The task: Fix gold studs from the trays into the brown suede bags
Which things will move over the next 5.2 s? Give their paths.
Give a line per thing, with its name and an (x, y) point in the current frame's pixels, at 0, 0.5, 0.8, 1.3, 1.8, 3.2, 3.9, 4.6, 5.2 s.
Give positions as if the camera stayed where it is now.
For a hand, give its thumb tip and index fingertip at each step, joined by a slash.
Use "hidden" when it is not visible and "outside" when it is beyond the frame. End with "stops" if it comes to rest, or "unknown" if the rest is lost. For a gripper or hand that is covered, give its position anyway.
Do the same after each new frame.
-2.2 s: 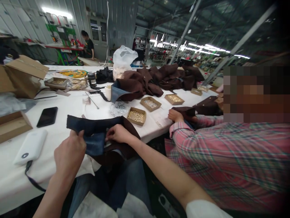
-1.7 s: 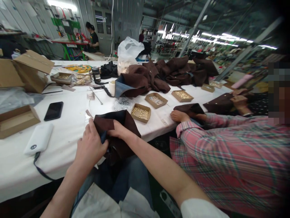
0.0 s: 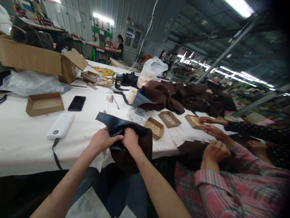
brown suede bag with blue lining: (128, 142) (129, 146) (129, 147) (129, 147) (134, 162) (141, 164) (142, 164) (141, 164) (146, 190)
left hand: (121, 134)/(113, 133) (114, 131)/(118, 130) (114, 134)/(120, 130) (116, 129)/(113, 122) (120, 149)/(126, 140) (155, 131)/(156, 130) (156, 131)/(154, 130) (155, 124)/(155, 127) (150, 165)/(149, 164)
right hand: (123, 134)/(123, 134) (125, 127)/(123, 124) (120, 126)/(117, 117) (119, 133)/(116, 130) (142, 147)/(138, 144) (152, 156)/(148, 153) (151, 156)/(148, 154) (150, 156)/(147, 154) (161, 180)/(155, 173)

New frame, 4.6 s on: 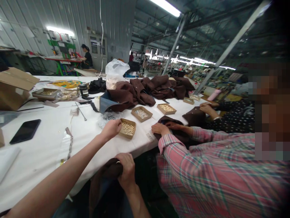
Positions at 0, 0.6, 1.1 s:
brown suede bag with blue lining: (108, 176) (104, 208) outside
small gold stud: hidden (111, 177) (101, 183)
left hand: (121, 125)/(122, 128) (111, 174)/(113, 172) (96, 184)/(103, 183)
right hand: (117, 163)/(115, 161) (121, 187)/(114, 182) (111, 192)/(102, 189)

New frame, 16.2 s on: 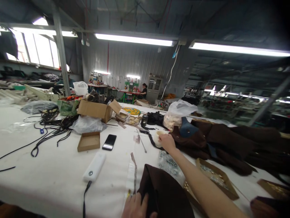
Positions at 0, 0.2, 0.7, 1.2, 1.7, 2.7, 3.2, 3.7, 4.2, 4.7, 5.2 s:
brown suede bag with blue lining: (163, 195) (164, 201) (169, 214) outside outside outside outside outside outside outside outside
white paper sheet: (159, 137) (161, 137) (179, 137) (168, 209) (169, 200) (212, 199) outside outside outside outside outside
left hand: (153, 211)/(147, 193) (149, 209)/(147, 193) (147, 202)/(141, 181) (158, 191)/(157, 186) (154, 177)/(152, 180) (159, 210)/(155, 199) unknown
right hand: (160, 141)/(160, 141) (168, 132)/(168, 133) (190, 128)/(184, 125) (167, 184)/(161, 177) (175, 207)/(175, 195) (226, 211)/(214, 198) outside (184, 209)/(182, 204) outside/(193, 188) outside/(213, 197) (210, 217)/(201, 190)

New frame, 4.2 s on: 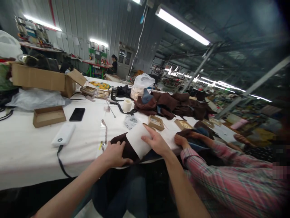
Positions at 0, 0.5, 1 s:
white paper sheet: (140, 140) (148, 140) (142, 137)
left hand: (132, 161)/(127, 144) (136, 154)/(129, 141) (130, 153)/(131, 151)
right hand: (141, 135)/(141, 124) (151, 135)/(151, 126) (146, 132)/(146, 125)

